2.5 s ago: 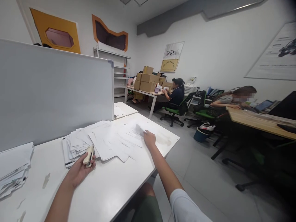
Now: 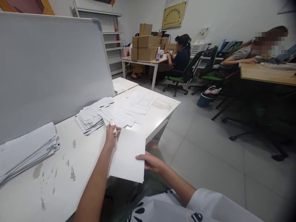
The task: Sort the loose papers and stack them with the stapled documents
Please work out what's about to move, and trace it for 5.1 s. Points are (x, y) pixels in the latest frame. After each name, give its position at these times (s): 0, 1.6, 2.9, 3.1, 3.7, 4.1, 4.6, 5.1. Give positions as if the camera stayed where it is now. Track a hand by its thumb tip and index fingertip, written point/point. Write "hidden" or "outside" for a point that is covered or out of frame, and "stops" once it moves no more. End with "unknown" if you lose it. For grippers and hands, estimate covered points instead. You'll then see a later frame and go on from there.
cream stapler: (113, 128) (123, 129) hidden (121, 135) (127, 125) (130, 119) (114, 125) (105, 129)
blank white paper set: (129, 155) (137, 137) hidden (49, 145) (34, 146) stops
left hand: (115, 125)/(114, 125) (124, 124)/(125, 123) unknown
right hand: (136, 158)/(135, 156) (144, 139)/(143, 138) unknown

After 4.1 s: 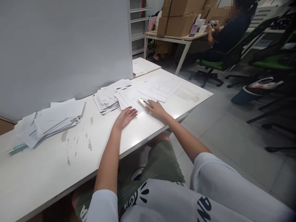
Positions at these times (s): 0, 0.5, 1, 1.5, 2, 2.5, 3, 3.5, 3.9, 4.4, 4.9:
cream stapler: (145, 104) (128, 108) (118, 110) (119, 110) stops
paper set printed with tables: (164, 88) (164, 88) (164, 88) (164, 88) (163, 85) (159, 90) (139, 126) (136, 130) (135, 130) (136, 137) (145, 133)
left hand: (131, 108)/(132, 107) (131, 106)/(131, 105) (116, 103)/(117, 107) (117, 102)/(121, 108) (118, 101)/(121, 106) (116, 103)/(119, 106) (115, 104)/(119, 108) stops
right hand: (145, 107)/(146, 101) (135, 109)/(130, 106) (150, 95)/(149, 91) (165, 91)/(172, 87) (163, 91)/(170, 86) (165, 97)/(166, 95) (144, 144)/(141, 130) (146, 145)/(140, 135) (152, 138)/(151, 131) (144, 148)/(144, 154) (140, 144)/(136, 137)

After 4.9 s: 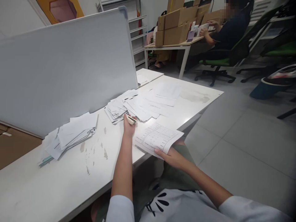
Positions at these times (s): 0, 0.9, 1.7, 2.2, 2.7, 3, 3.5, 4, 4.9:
cream stapler: (131, 120) (130, 118) (131, 120) (131, 122) (138, 125) (139, 124) (137, 122) (127, 122) (120, 126)
paper set printed with tables: (157, 138) (147, 129) (146, 125) (149, 127) (151, 127) (151, 127) (150, 127) (124, 127) (70, 129)
left hand: (125, 114)/(129, 116) (126, 114)/(137, 114) (127, 114)/(134, 114) (129, 114)/(130, 116) (135, 117)/(135, 117) (136, 118)/(136, 117) (134, 116)/(133, 114) (125, 114)/(127, 114) (120, 120)/(126, 118)
right hand: (154, 149)/(149, 143) (147, 140)/(150, 141) (148, 132)/(147, 135) (148, 134)/(145, 131) (149, 133)/(145, 127) stops

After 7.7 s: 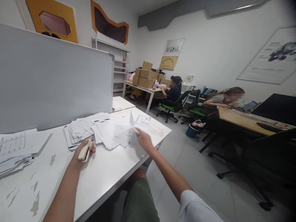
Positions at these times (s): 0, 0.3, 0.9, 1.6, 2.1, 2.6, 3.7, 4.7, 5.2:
cream stapler: (85, 151) (89, 152) (96, 155) hidden hidden hidden (84, 152) (90, 146) (89, 146)
paper set printed with text: (133, 125) (105, 141) (101, 143) (104, 148) (108, 151) (108, 151) (109, 164) (109, 159) (101, 157)
left hand: (90, 141)/(93, 140) (96, 141)/(100, 137) (89, 139)/(99, 135) (100, 144)/(104, 144) (99, 144)/(104, 143) (99, 143)/(100, 140) (86, 142)/(84, 141) (89, 140)/(83, 139) unknown
right hand: (137, 134)/(134, 128) (109, 161)/(96, 153) (112, 159)/(98, 157) (114, 152)/(106, 146) (117, 150)/(113, 141) (119, 152)/(113, 143) (120, 163)/(119, 159) (117, 162)/(116, 159) (105, 166)/(105, 160)

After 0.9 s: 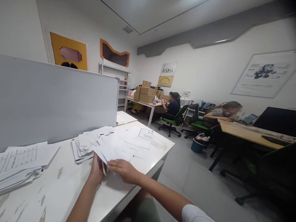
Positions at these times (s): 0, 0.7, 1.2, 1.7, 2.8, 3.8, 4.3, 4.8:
cream stapler: (104, 167) hidden hidden hidden (92, 163) (98, 157) stops
paper set printed with text: (109, 154) (112, 159) (115, 163) (115, 163) (116, 176) (116, 171) (109, 168) (110, 172)
left hand: (97, 151)/(106, 147) (108, 156)/(111, 155) (107, 156)/(111, 155) (106, 155)/(107, 152) (94, 153)/(93, 152) (98, 151)/(92, 150) unknown
right hand: (119, 171)/(106, 169) (121, 163)/(114, 157) (124, 161)/(120, 153) (126, 163)/(120, 154) (127, 175)/(126, 171) (123, 174)/(123, 171) (113, 177)/(112, 172) (113, 181)/(113, 174)

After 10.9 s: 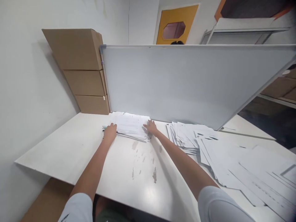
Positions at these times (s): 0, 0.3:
right hand: (141, 124)/(144, 120) (134, 134)/(137, 127)

